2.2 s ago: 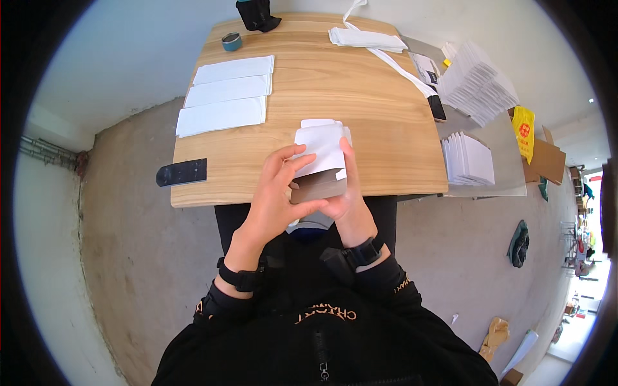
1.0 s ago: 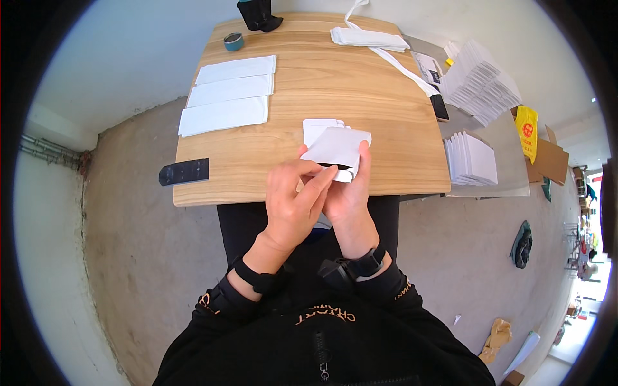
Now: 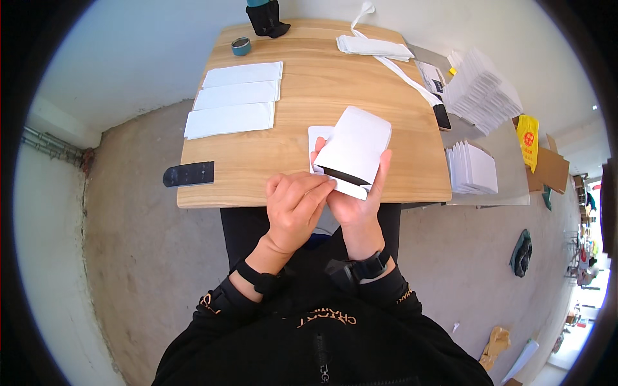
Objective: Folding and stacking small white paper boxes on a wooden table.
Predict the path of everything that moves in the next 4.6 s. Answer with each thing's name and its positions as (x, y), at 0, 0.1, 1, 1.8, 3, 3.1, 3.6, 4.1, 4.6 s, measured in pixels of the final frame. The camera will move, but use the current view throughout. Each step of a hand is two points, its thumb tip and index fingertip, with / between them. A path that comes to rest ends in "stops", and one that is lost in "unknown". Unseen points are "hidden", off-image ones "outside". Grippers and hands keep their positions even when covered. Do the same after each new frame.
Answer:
small white paper box: (354, 150) (353, 148) (351, 147) (336, 156) (341, 158) (343, 156) (340, 155) (340, 155) (322, 167)
left hand: (325, 190)/(330, 183) (325, 190)/(330, 183) (320, 186)/(323, 178) (307, 183)/(305, 175) (304, 181)/(302, 175) (303, 181)/(302, 174) (301, 176)/(295, 173) (299, 178)/(295, 174) (304, 184)/(291, 166)
right hand: (396, 152)/(346, 128) (397, 151)/(347, 126) (392, 151)/(338, 129) (372, 146)/(327, 135) (376, 150)/(335, 137) (376, 149)/(335, 135) (378, 149)/(336, 133) (376, 150)/(333, 134) (352, 148)/(310, 152)

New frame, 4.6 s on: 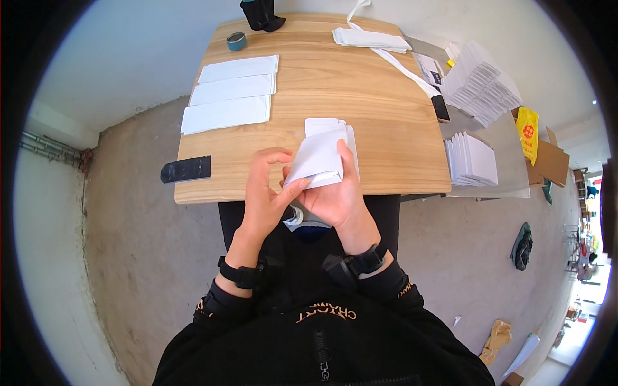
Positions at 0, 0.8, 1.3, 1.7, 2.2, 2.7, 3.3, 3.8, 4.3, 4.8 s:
small white paper box: (318, 159) (320, 161) (324, 155) (326, 151) (346, 143) (327, 148) (327, 149) (313, 161) (311, 160) (323, 155)
left hand: (300, 177)/(287, 158) (301, 178)/(308, 163) (300, 177)/(296, 172) (298, 176)/(295, 170) (296, 168)/(297, 162) (299, 171)/(296, 168) (291, 171)/(289, 171) (296, 175)/(291, 169) (314, 191)/(314, 174) (307, 183)/(300, 170)
right hand: (348, 139)/(306, 144) (349, 141)/(305, 146) (360, 141)/(315, 136) (362, 140)/(315, 132) (373, 161)/(334, 121) (364, 154)/(322, 128) (356, 150)/(318, 130) (344, 144)/(310, 142) (348, 141)/(308, 143) (353, 137)/(317, 139)

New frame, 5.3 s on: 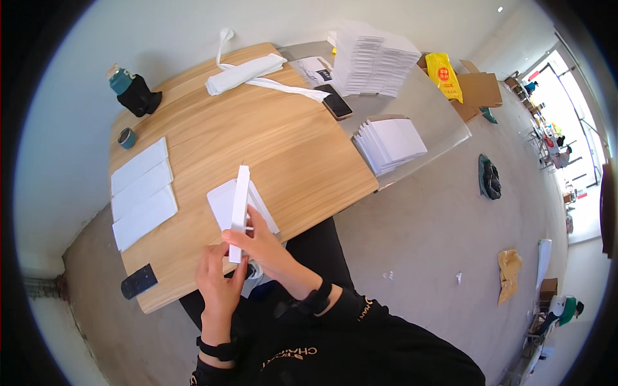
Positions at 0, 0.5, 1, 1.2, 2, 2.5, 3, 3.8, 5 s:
small white paper box: (239, 212) (419, 120) (407, 134) stops
small white paper box: (224, 205) (224, 205) (224, 205) (224, 205) (234, 215) (233, 214) (234, 227) (231, 229) (215, 252)
left hand: (241, 258)/(227, 244) (223, 261)/(221, 252) (225, 260)/(224, 253) (224, 261)/(219, 250) (240, 245)/(228, 232) (230, 241)/(223, 230) (226, 256)/(226, 234) (229, 254)/(220, 238) (198, 251)/(211, 243)
right hand: (228, 225)/(236, 206) (408, 133)/(432, 130) (416, 132)/(424, 133) (427, 128)/(437, 129) (254, 228)/(264, 205) (257, 216)/(258, 205) (252, 200)/(241, 193) (246, 213)/(218, 194) (219, 219)/(226, 218)

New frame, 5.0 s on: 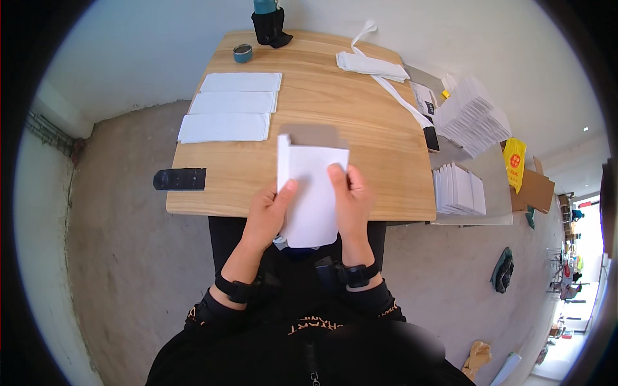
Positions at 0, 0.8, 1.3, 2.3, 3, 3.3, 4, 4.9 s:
small white paper box: (312, 191) (277, 204) (312, 172) (340, 184) (321, 180) (311, 185) (322, 180) (309, 185)
left hand: (294, 182)/(301, 183) (238, 171)/(253, 173) (302, 191)/(289, 200) (310, 216)/(310, 190) (319, 219)/(311, 178) (309, 214)/(301, 176) (320, 227)/(333, 210) (308, 216)/(304, 199)
right hand: (332, 167)/(331, 170) (294, 190)/(298, 182) (317, 170)/(334, 159) (373, 166)/(330, 156) (340, 167)/(312, 161) (326, 168)/(300, 166) (346, 166)/(317, 163) (335, 170)/(297, 170)

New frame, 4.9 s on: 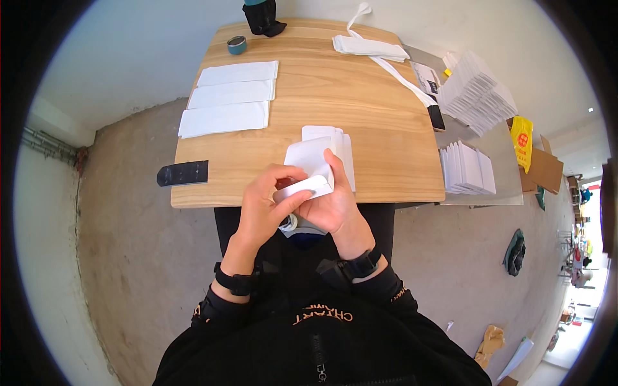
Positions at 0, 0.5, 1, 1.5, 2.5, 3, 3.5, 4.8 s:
small white paper box: (308, 167) (333, 161) (333, 160) (335, 158) (345, 152) (339, 153) (336, 154) (371, 148)
left hand: (309, 198)/(303, 182) (315, 189)/(321, 167) (318, 190)/(320, 181) (317, 193)/(322, 186) (319, 195)/(326, 185) (306, 187)/(303, 178) (300, 186)/(295, 178) (311, 197)/(312, 191)
right hand: (334, 150)/(295, 153) (363, 148)/(324, 142) (368, 149)/(328, 139) (375, 153)/(328, 138) (380, 152)/(332, 133) (382, 148)/(331, 131) (373, 145)/(327, 132) (371, 154)/(373, 138)

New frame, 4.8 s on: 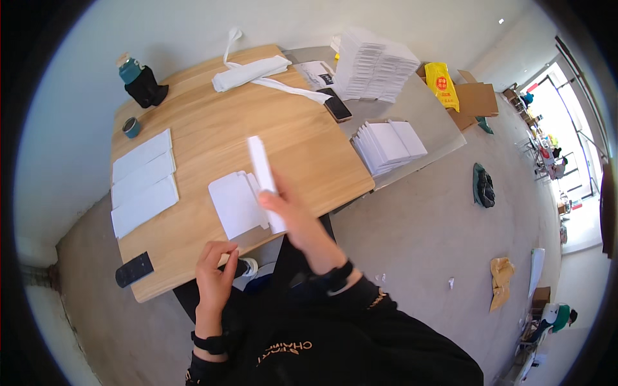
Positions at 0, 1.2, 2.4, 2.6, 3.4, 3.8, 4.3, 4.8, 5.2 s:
small white paper box: (235, 207) (235, 206) (240, 190) (235, 196) (227, 208) (204, 227) (199, 238) (212, 241) (217, 252)
left hand: (234, 253)/(232, 247) (240, 240)/(226, 223) (227, 239)/(225, 220) (221, 241)/(219, 225) (234, 255)/(212, 217) (204, 240)/(199, 220) (179, 237)/(189, 228) (186, 235)/(198, 229) (184, 234)/(197, 233)
right hand: (263, 192)/(267, 170) (251, 216)/(260, 200) (227, 206)/(234, 185) (226, 207)/(233, 185) (221, 234)/(229, 187) (211, 260)/(213, 205) (206, 238)/(215, 228) (215, 218)/(233, 232) (212, 221)/(227, 227)

